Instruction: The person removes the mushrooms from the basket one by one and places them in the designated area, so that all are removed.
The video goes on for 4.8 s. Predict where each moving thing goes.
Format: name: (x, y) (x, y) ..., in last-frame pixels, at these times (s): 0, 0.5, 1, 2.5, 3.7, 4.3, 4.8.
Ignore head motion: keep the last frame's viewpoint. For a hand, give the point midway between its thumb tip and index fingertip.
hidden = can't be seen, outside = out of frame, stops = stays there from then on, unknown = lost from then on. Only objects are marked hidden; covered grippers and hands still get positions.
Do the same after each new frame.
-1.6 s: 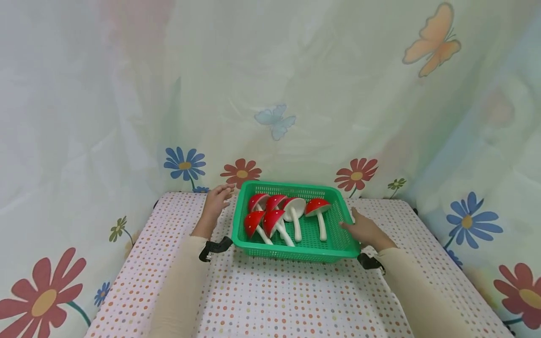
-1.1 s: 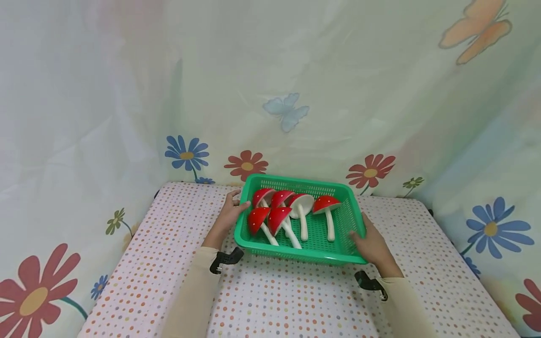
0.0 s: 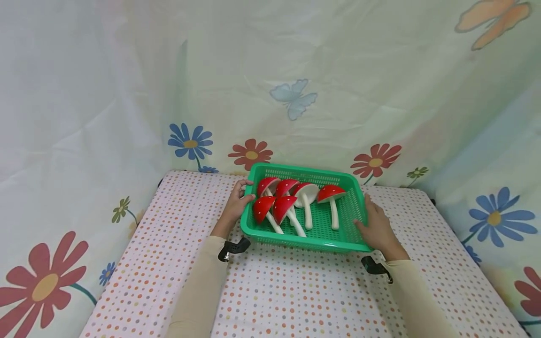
red-capped toy mushroom: (331, 200) (331, 200) (331, 198) (329, 198) (350, 181) (384, 179) (397, 192)
right hand: (373, 206) (355, 189) (345, 190) (346, 186) (368, 167) (406, 167) (417, 180)

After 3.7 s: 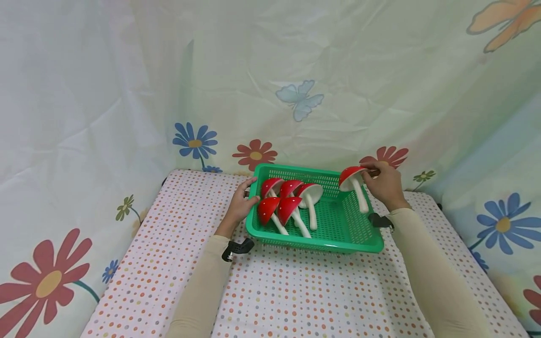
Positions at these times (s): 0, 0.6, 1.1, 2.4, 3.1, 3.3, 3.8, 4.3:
red-capped toy mushroom: (355, 183) (390, 182) (404, 195) (381, 202) (376, 203) (376, 203) (368, 190) (368, 190)
right hand: (374, 170) (413, 170) (424, 183) (401, 191) (396, 195) (394, 194) (394, 183) (371, 169)

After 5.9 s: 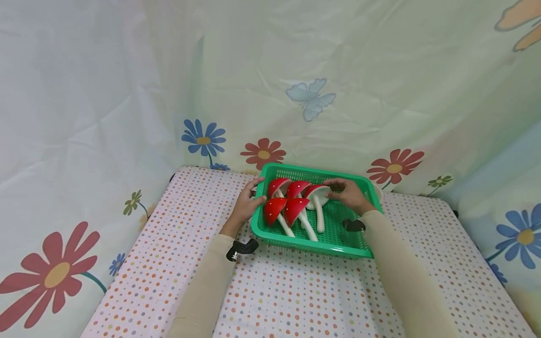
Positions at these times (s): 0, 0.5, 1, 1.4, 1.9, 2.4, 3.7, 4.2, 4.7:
red-capped toy mushroom: (317, 200) (317, 200) (317, 201) (317, 201) (318, 200) (320, 198) (324, 191) (330, 187) (335, 180)
right hand: (335, 190) (335, 189) (335, 190) (336, 190) (337, 188) (339, 186) (347, 178) (353, 172) (358, 165)

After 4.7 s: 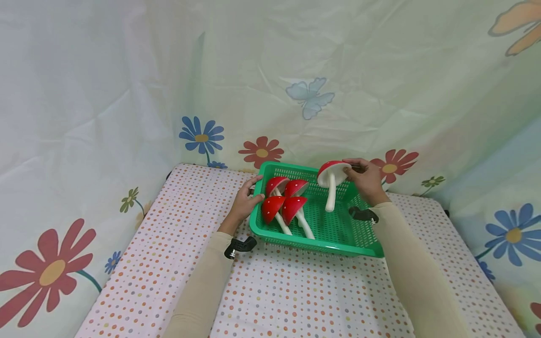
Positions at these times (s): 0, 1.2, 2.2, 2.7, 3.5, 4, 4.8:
red-capped toy mushroom: (333, 179) (363, 183) (397, 191) (394, 199) (391, 204) stops
right hand: (355, 165) (387, 168) (419, 177) (418, 185) (414, 192) (415, 197) (411, 195)

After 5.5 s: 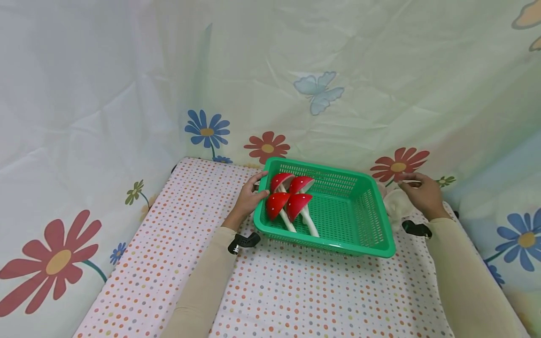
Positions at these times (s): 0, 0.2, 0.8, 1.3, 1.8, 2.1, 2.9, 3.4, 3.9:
right hand: (410, 180) (397, 173) (373, 169) (356, 171) (338, 173) (329, 176) (320, 180) stops

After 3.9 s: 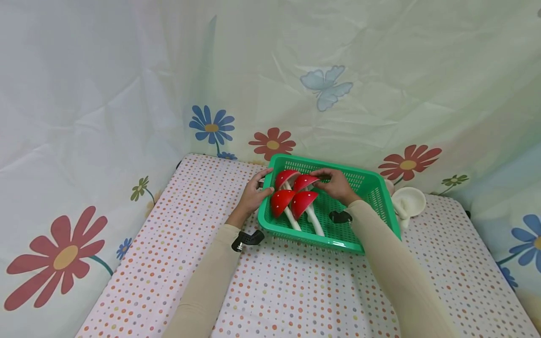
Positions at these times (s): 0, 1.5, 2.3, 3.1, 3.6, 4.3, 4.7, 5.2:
red-capped toy mushroom: (307, 185) (313, 183) (320, 181) (323, 180) (324, 182) (331, 184) (335, 184) (343, 184)
right hand: (323, 180) (330, 173) (336, 169) (338, 166) (341, 168) (347, 169) (352, 169) (362, 169)

